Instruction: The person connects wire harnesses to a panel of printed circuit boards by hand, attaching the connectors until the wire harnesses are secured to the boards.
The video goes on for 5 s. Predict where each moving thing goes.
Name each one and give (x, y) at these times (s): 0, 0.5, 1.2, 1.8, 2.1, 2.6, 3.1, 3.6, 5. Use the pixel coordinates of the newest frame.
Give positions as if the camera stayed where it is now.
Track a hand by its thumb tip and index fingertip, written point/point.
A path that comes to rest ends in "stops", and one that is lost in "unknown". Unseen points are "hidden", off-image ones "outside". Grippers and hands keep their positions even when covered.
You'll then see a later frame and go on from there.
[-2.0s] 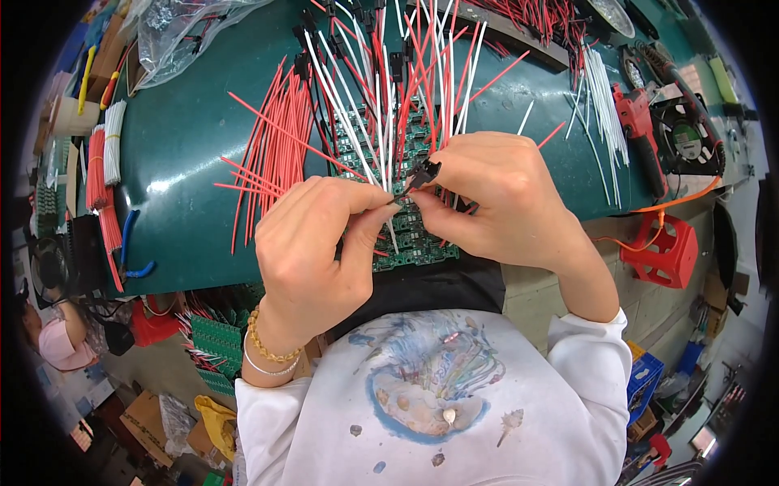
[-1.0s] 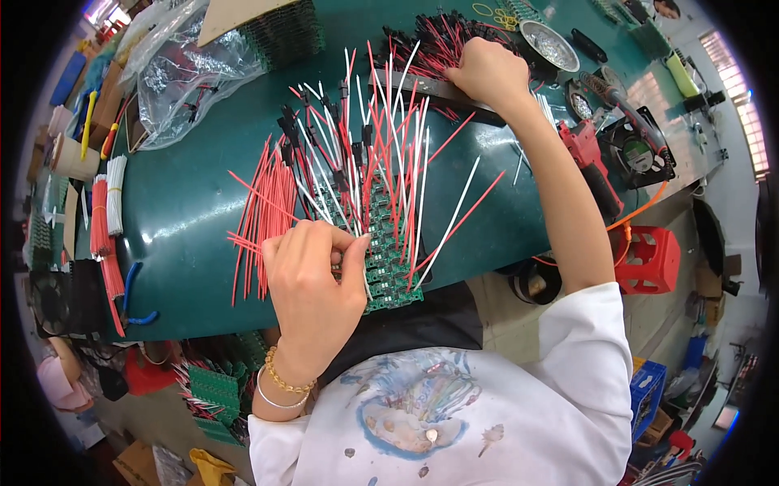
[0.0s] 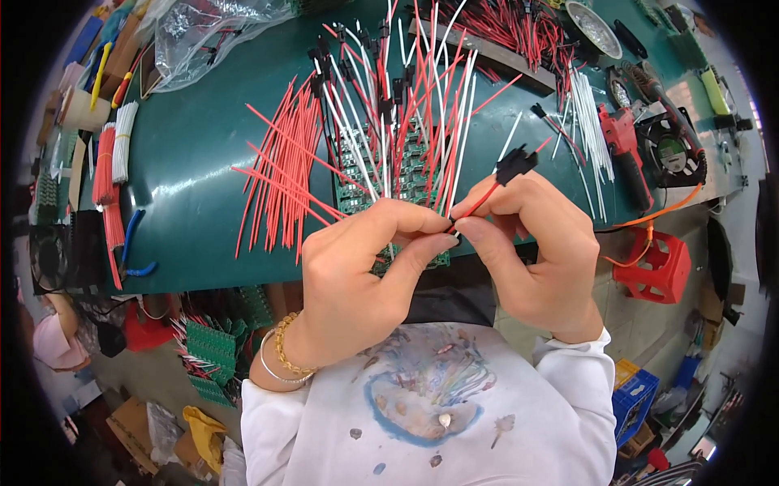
red-black wire harness with black connector: (489, 193) (457, 194) (420, 211) (422, 214) (417, 205) (376, 197) (438, 169) stops
red-black wire harness with black connector: (560, 130) (560, 130) (560, 130) (560, 130) (560, 130) (560, 130) (559, 129) (596, 180) (395, 222)
left hand: (437, 238)/(434, 221) (419, 241)/(409, 233) (380, 227)/(381, 222) (384, 229)/(383, 225) (382, 230)/(380, 223) (380, 223)/(369, 224) (384, 214)/(379, 201) (385, 240)/(384, 231) (370, 247)/(368, 246)
right hand: (464, 222)/(482, 217) (442, 226)/(450, 216) (425, 215)/(432, 209) (423, 217)/(430, 212) (421, 224)/(428, 219) (517, 167)/(517, 160) (573, 146)/(579, 146) (587, 190)/(587, 190) (428, 244)/(431, 238)

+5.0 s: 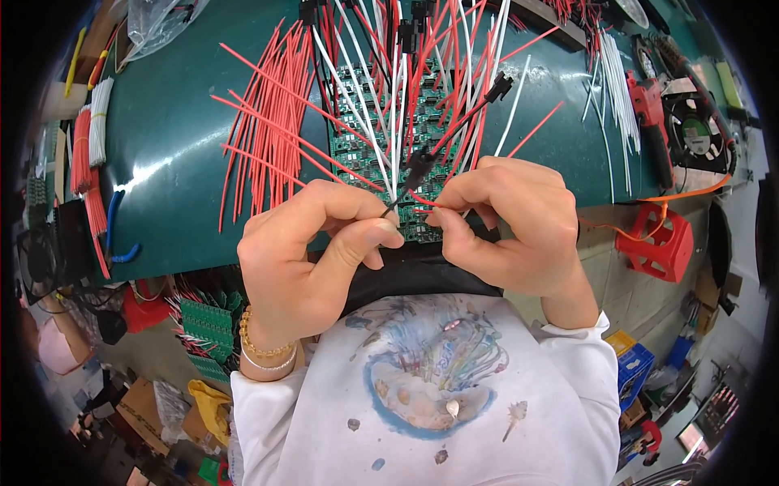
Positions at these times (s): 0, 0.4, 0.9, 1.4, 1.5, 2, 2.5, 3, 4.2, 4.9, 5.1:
red-black wire harness with black connector: (411, 185) (396, 194) (389, 203) (403, 192) (395, 190) (370, 145) (376, 121) stops
red-black wire harness with black connector: hidden hidden hidden hidden hidden hidden (584, 50) (476, 323) (428, 310) (382, 175) (391, 172)
red-black wire harness with black connector: hidden hidden hidden hidden hidden hidden hidden hidden hidden (567, 62) (593, 87)
left hand: (381, 216)/(377, 214) (375, 215)/(372, 210) (376, 221)/(370, 216) (399, 217)/(390, 209) (403, 211)/(391, 204) (395, 174)/(368, 193) (385, 178)/(365, 182) (463, 312)/(471, 286) (389, 287)/(401, 268) (381, 235)/(365, 247) (299, 226)/(303, 208)
right hand: (449, 211)/(456, 205) (446, 207)/(453, 201) (447, 213)/(459, 212) (441, 213)/(446, 207) (434, 210)/(444, 207) (596, 20)/(599, 27) (591, 50)/(589, 58) (520, 282)/(528, 284) (446, 259)/(438, 248) (568, 78)/(578, 81) (598, 86)/(599, 91)

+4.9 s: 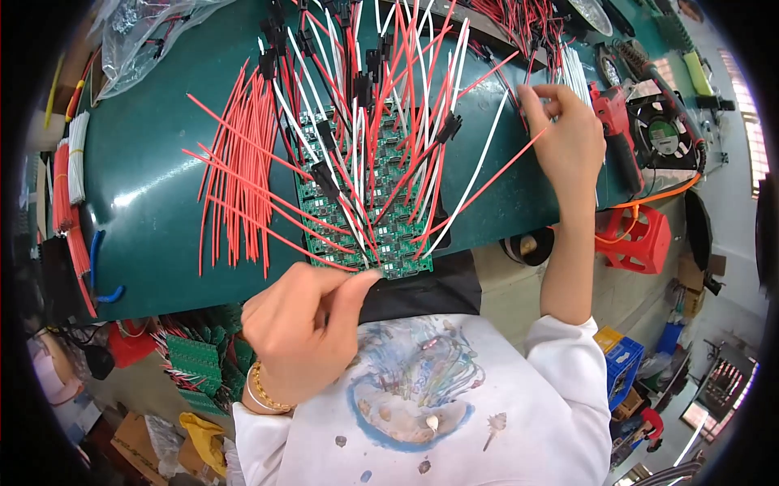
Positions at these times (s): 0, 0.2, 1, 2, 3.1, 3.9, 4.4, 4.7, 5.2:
red-black wire harness with black connector: (348, 216) (394, 207) stops
red-black wire harness with black connector: (529, 80) (556, 103) (307, 368) (295, 294) (250, 186) (279, 159) stops
red-black wire harness with black connector: (503, 79) (503, 79) (503, 79) hidden (514, 97) (515, 289) (403, 326) (356, 346) (358, 314)
left hand: (352, 273)/(338, 286) (274, 271)/(276, 253) (305, 320)/(296, 307) (306, 265)/(294, 243) (287, 212)/(277, 218) (395, 311)/(396, 293) (365, 333)/(364, 313) (308, 292)/(307, 266) (312, 272)/(308, 247)
right hand: (530, 97)/(541, 98) (561, 102)/(562, 106) (345, 307)/(327, 295) (366, 282)/(326, 228) (530, 128)/(539, 118) (462, 294)/(473, 272) (378, 331)/(368, 307) (357, 292)/(343, 274) (355, 265)/(342, 249)

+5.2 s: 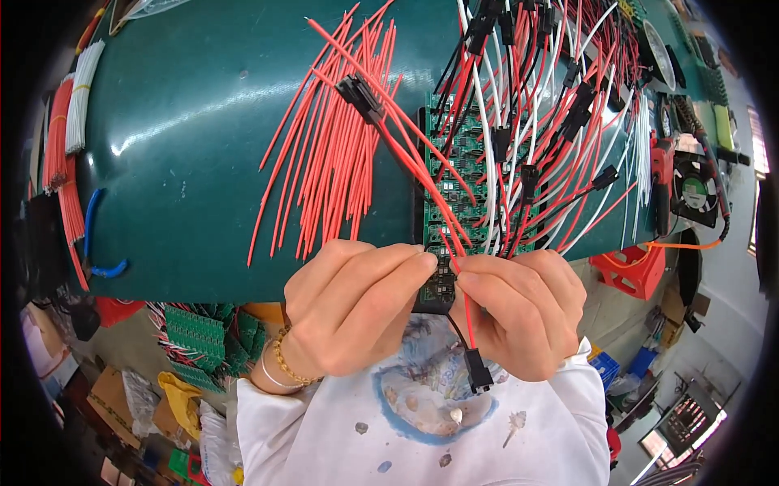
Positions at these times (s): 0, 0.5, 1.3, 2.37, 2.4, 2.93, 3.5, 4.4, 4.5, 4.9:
red-black wire harness with black connector: (464, 328) (454, 300) (399, 172) stops
red-black wire harness with black connector: hidden hidden (689, 162) (523, 385) (523, 380) (480, 345) (468, 317) (432, 171) stops
red-black wire harness with black connector: hidden hidden hidden hidden hidden hidden hidden (685, 154) (616, 270) (521, 367)
left hand: (399, 273)/(422, 252) (412, 260)/(433, 243) (385, 264)/(372, 264) (457, 379)/(462, 370) (456, 374)/(463, 364) (404, 299)/(432, 280) (415, 275)/(432, 262) (387, 303)/(389, 303) (473, 343)/(491, 336) (470, 354)/(483, 343)
right hand: (461, 276)/(474, 264) (464, 272)/(478, 266) (684, 170)/(678, 170) (467, 396)/(473, 378) (466, 389)/(474, 371) (473, 304)/(479, 283) (467, 301)/(473, 265) (677, 170)/(669, 170) (629, 265)/(633, 255) (474, 375)/(507, 348)

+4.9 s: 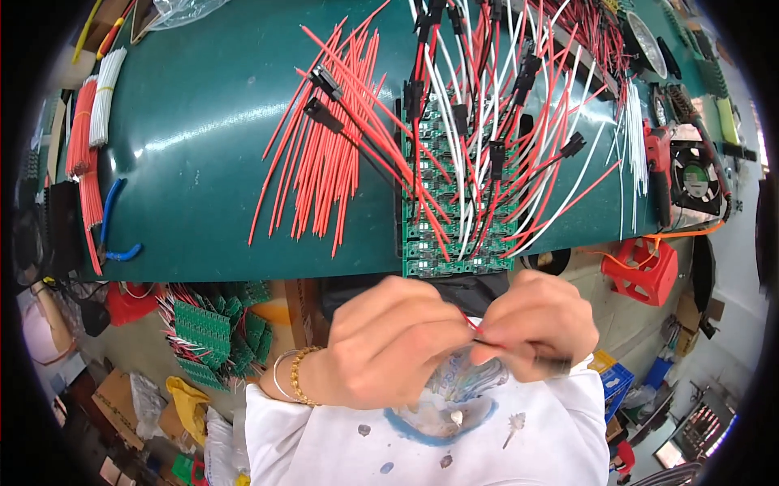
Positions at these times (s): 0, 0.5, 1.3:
red-black wire harness with black connector: (505, 349) (454, 326) (428, 289)
left hand: (455, 338)/(462, 321) (391, 288)/(404, 269) (396, 269)/(400, 253)
right hand: (456, 357)/(488, 327) (437, 309)/(449, 285) (460, 286)/(478, 269)

